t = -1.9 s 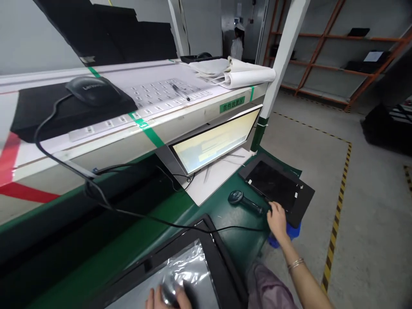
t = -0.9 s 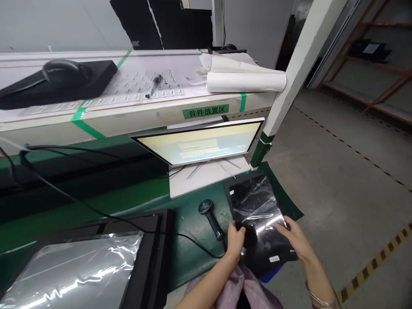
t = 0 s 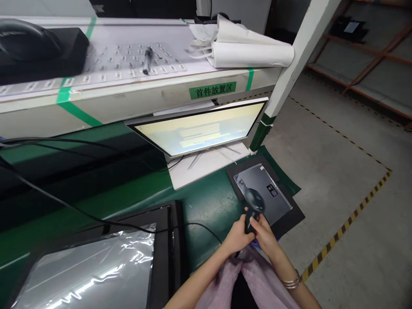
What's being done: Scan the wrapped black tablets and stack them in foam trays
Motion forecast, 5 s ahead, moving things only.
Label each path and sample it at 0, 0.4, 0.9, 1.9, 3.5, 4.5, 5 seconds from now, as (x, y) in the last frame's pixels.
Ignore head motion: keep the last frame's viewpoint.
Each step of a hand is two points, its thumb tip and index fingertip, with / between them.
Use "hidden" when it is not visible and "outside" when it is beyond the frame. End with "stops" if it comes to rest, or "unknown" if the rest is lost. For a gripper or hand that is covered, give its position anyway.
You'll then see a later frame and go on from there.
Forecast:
black handheld barcode scanner: (252, 209) (259, 216) (256, 213) (250, 213) (212, 209) stops
left hand: (250, 231)/(250, 221) (249, 240)/(250, 221) (249, 232)/(248, 213) (241, 234)/(239, 211) (258, 226)/(252, 209) (256, 223)/(253, 207) (255, 223)/(252, 207)
right hand: (252, 217)/(250, 208) (254, 219)/(252, 217) (251, 211)/(249, 210) (242, 214)/(241, 212) (275, 197)/(281, 192) (278, 192)/(280, 192) (278, 190)/(279, 191)

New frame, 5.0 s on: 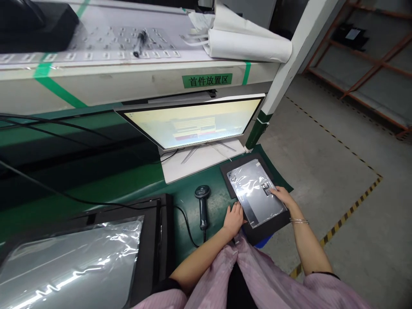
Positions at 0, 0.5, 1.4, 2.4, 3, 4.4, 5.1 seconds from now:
wrapped black tablet with gray labeled back: (256, 191) (244, 194) (250, 206) (260, 196) (260, 200) stops
large gray wrapped tablet: (71, 266) (71, 266) (71, 266) (71, 266) outside outside outside
single-slot black foam tray: (77, 262) (77, 262) (77, 262) (77, 262) (77, 262) (77, 262) (72, 290)
left hand: (245, 221)/(244, 205) (228, 188)/(237, 188) (225, 185)/(234, 193) (255, 213)/(247, 212) (133, 253)/(138, 244) outside outside
right hand: (270, 189)/(272, 191) (259, 215)/(260, 216) (276, 211)/(275, 208) (280, 208)/(281, 204) (217, 223)/(218, 217) outside (114, 278)/(149, 252)

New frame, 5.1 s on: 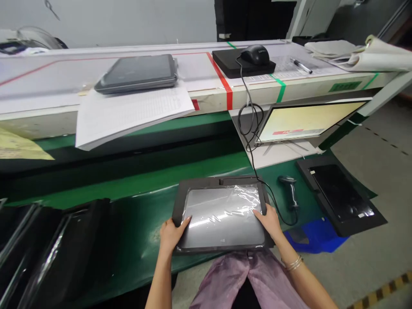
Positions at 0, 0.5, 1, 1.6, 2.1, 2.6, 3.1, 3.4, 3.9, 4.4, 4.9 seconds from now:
large gray wrapped tablet: (223, 216) (174, 256) (174, 290) (145, 245) (134, 237) (143, 230) stops
single-slot black foam tray: (223, 215) (174, 251) (175, 285) (148, 251) (138, 242) (146, 236) stops
two-slot black foam tray: hidden (226, 210) (226, 210) (222, 217) (228, 215) (228, 210) (234, 207) stops
wrapped black tablet with two white labels: hidden (201, 194) (201, 194) (197, 216) (203, 216) (203, 214) (212, 213) (212, 214) (212, 214) (212, 214) (216, 211)
wrapped black tablet with one white label: hidden (248, 208) (248, 208) (246, 210) (253, 210) (251, 205) (255, 199) (255, 200) (253, 202) (247, 202) (251, 200)
right hand: (256, 211)/(263, 206) (214, 236)/(224, 225) (214, 237)/(210, 226) (196, 217)/(196, 212) (270, 232)/(276, 230) (271, 226)/(274, 220) (277, 211)/(278, 205) (264, 204)/(269, 196) (261, 199)/(264, 192) (246, 203)/(244, 187) (258, 194)/(256, 188)

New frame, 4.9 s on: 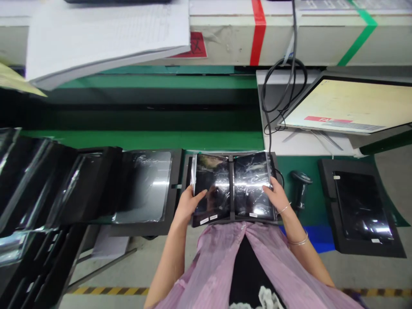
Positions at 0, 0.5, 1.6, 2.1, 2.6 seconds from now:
large gray wrapped tablet: (145, 186) (145, 186) (145, 186) (145, 186) (137, 196)
single-slot black foam tray: (147, 191) (147, 191) (147, 191) (147, 191) (144, 199)
two-slot black foam tray: (232, 189) (232, 189) (231, 169) (235, 192) (236, 197)
wrapped black tablet with two white labels: (212, 188) (181, 180) (205, 165) (212, 190) (213, 194)
wrapped black tablet with one white label: (252, 186) (255, 187) (257, 168) (258, 190) (259, 191)
left hand: (206, 189)/(202, 189) (169, 186)/(167, 189) (181, 167)/(175, 174) (183, 204)/(185, 205) (147, 228)/(151, 230)
right hand: (260, 186)/(260, 178) (270, 186)/(269, 182) (281, 168)/(287, 176) (281, 197)/(283, 199) (266, 200)/(272, 189)

